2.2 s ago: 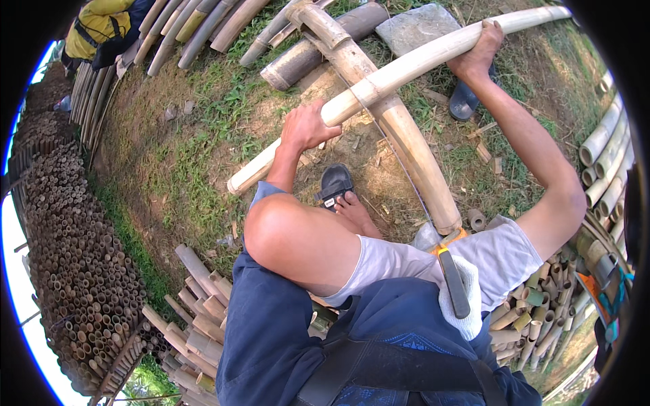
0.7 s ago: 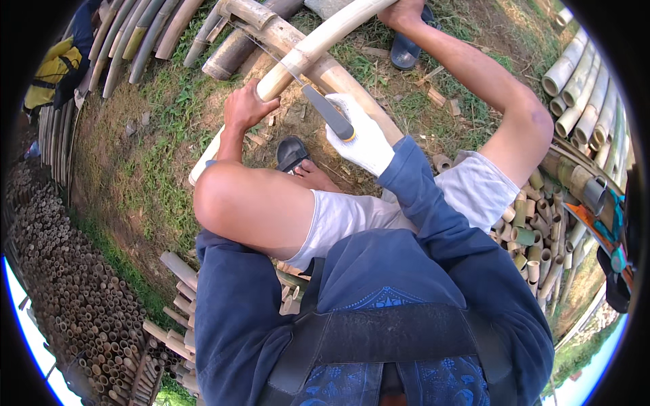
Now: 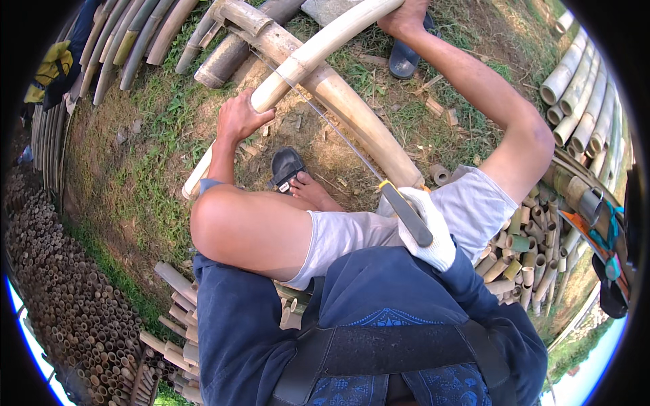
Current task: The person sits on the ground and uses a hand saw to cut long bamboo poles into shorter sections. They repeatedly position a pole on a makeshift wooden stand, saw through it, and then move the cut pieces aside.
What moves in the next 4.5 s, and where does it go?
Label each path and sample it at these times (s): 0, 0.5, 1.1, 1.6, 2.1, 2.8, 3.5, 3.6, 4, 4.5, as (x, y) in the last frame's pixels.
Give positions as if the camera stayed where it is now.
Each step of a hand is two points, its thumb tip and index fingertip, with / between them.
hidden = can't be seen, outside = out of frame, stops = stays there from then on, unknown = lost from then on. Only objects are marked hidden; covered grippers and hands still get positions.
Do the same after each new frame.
hand saw with yellow and black handle: (371, 171) (322, 111) (324, 117) (304, 96) (304, 86) (301, 95) (344, 147) (357, 162) (316, 122) (310, 117)
long pale bamboo pole: (327, 43) (333, 37) (333, 35) (343, 30) (348, 29) (340, 30) (347, 28) (344, 26) (349, 16) (347, 10)
left hand: (272, 109)/(254, 94) (272, 111)/(254, 96) (272, 110)/(253, 95) (274, 111)/(257, 93) (276, 108)/(257, 93) (275, 110)/(257, 92) (271, 114)/(254, 98) (272, 116)/(255, 100) (264, 104)/(246, 89) (252, 115)/(235, 100)
right hand: (396, 216)/(398, 188) (358, 167)/(358, 136) (363, 175)/(363, 144) (334, 145)/(336, 117) (333, 136)/(335, 109) (332, 145)/(335, 115) (376, 202)/(378, 170) (386, 215)/(388, 184) (352, 175)/(352, 144) (337, 164)/(336, 133)

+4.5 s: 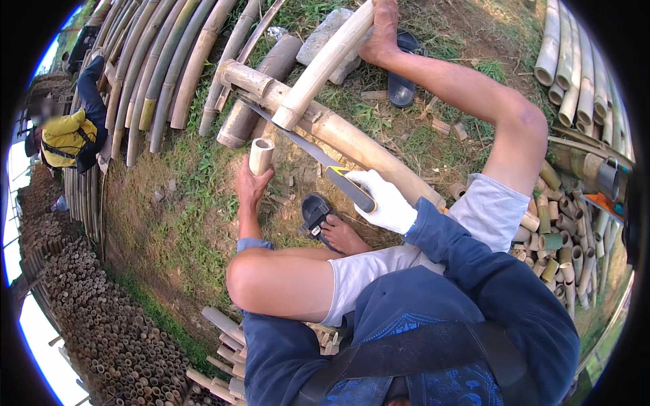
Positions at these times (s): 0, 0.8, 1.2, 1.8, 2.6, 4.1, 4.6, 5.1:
long pale bamboo pole: (330, 56) (330, 56) outside outside outside (320, 65) (291, 85) (337, 24)
short pale bamboo section: (261, 157) (428, 193) (539, 277) (582, 237) hidden hidden hidden hidden
thin split bamboo strip: (254, 39) (254, 39) (254, 39) (254, 39) (254, 39) (254, 39) (254, 39) outside
left hand: (273, 168)/(255, 156) (251, 105)/(274, 75) (289, 98)/(265, 77) (296, 100)/(277, 77) (296, 129)/(277, 110) (270, 170)/(249, 147) (241, 204)/(225, 184) (220, 112)/(209, 101)
right hand: (354, 203)/(348, 175) (417, 249)/(401, 174) (536, 298)/(530, 285) (573, 231)/(572, 228) (416, 138)/(415, 125) (323, 170)/(319, 155) (324, 186)/(318, 162) (319, 183)/(308, 170)

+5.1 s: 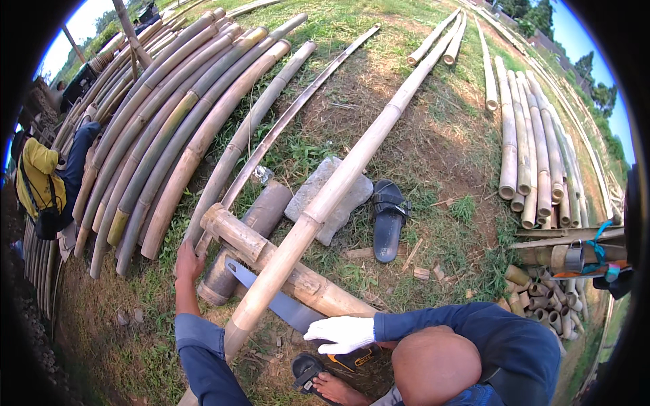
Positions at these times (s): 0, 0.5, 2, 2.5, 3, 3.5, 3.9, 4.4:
hand saw with yellow and black handle: (295, 313) (295, 313) (295, 313) (295, 313) (295, 313) (295, 313) (295, 313) (311, 317)
long pale bamboo pole: (340, 183) (340, 183) (340, 183) (340, 183) (340, 183) (340, 183) (364, 164) (359, 164)
thin split bamboo strip: (279, 124) (272, 98) (202, 352) (233, 359) (228, 325) (259, 291) (261, 296) (243, 331)
left hand: (206, 254)/(194, 237) (167, 221)/(160, 212) (156, 385)/(149, 361) (196, 390)/(202, 375) (208, 356)/(224, 351) (256, 329)/(233, 302) (249, 332)/(230, 310) (221, 364)/(200, 347)
right hand: (322, 350)/(307, 335) (326, 328)/(310, 316) (357, 306)/(328, 285) (356, 262)/(326, 251) (350, 207)/(326, 193) (336, 217)/(315, 195) (334, 353)/(313, 344) (349, 368)/(334, 361)

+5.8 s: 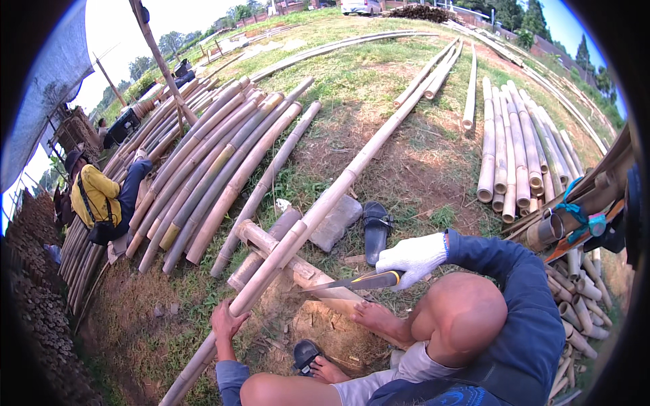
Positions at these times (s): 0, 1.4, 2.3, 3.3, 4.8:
hand saw with yellow and black handle: (355, 282) (312, 269) (313, 285) (302, 286) (325, 301)
long pale bamboo pole: (335, 195) (308, 225) (318, 211) (347, 178) (301, 232)
thin split bamboo strip: (249, 294) (235, 316) (237, 314) (262, 288) (258, 298)
left hand: (250, 315)/(231, 300) (238, 331)/(222, 316) (237, 334)/(220, 320) (263, 300)/(242, 285) (263, 305)/(246, 292)
right hand: (398, 291)/(386, 279) (343, 304)/(346, 287) (327, 312)/(331, 295) (320, 314)/(320, 294) (350, 335)/(349, 312)

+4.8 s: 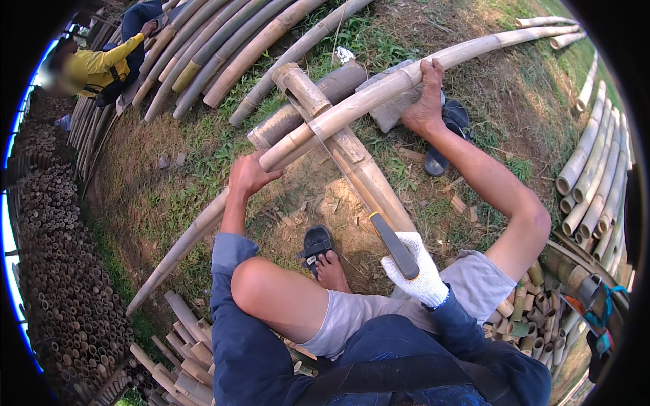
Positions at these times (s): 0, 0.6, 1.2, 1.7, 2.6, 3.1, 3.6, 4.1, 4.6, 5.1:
hand saw with yellow and black handle: (366, 205) (339, 178) (348, 213) (334, 189) (339, 191) (313, 149) (316, 145) (329, 160) (360, 219) (380, 252)
long pale bamboo pole: (366, 99) (373, 96) (381, 94) (370, 105) (369, 107) (365, 108) (367, 107) (371, 108) (361, 114) (360, 116)
thin split bamboo strip: (279, 162) (275, 166) (277, 169) (277, 174) (194, 236) hidden hidden hidden (205, 227) (202, 226)
left hand: (283, 174)/(266, 150) (280, 178)/(265, 155) (277, 179)/(262, 161) (281, 185)/(264, 161) (292, 178)/(276, 159) (291, 175)/(275, 160) (292, 173)/(278, 154) (295, 176)/(279, 161) stops
right hand: (380, 264)/(390, 235) (334, 201)/(343, 174) (360, 271)/(369, 243) (348, 241)/(355, 217) (352, 243)/(360, 217) (324, 194)/(334, 167) (325, 186)/(332, 160) (344, 206)/(350, 181) (380, 269)/(384, 245) (397, 302)/(402, 280)

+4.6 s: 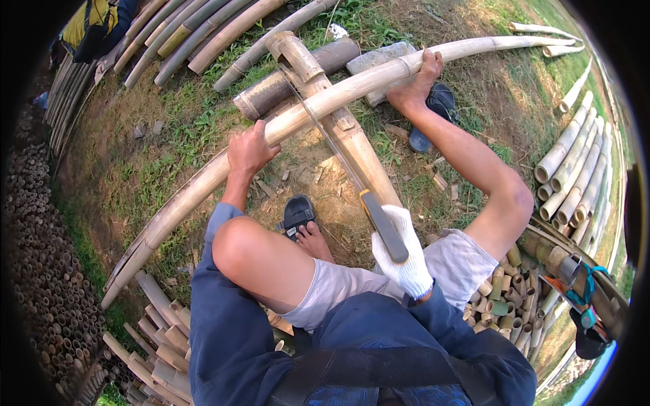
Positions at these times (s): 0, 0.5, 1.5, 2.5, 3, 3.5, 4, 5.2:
hand saw with yellow and black handle: (355, 183) (374, 218) (337, 156) (321, 111) (347, 168) (360, 203) (367, 210) (347, 183)
thin split bamboo strip: (183, 193) (180, 192) (165, 210) (149, 227) (168, 208) (146, 238) hidden (149, 233)
left hand: (278, 147)/(261, 132) (280, 144)/(265, 129) (276, 141)/(261, 123) (282, 139)/(268, 120) (278, 145)/(264, 126) (271, 143)/(259, 123) unknown
right hand: (374, 236)/(380, 210) (391, 271)/(397, 247) (349, 204)/(356, 178) (326, 149)/(335, 128) (360, 213)/(367, 189) (378, 253)/(382, 228) (384, 259)/(389, 232) (363, 231)/(369, 205)

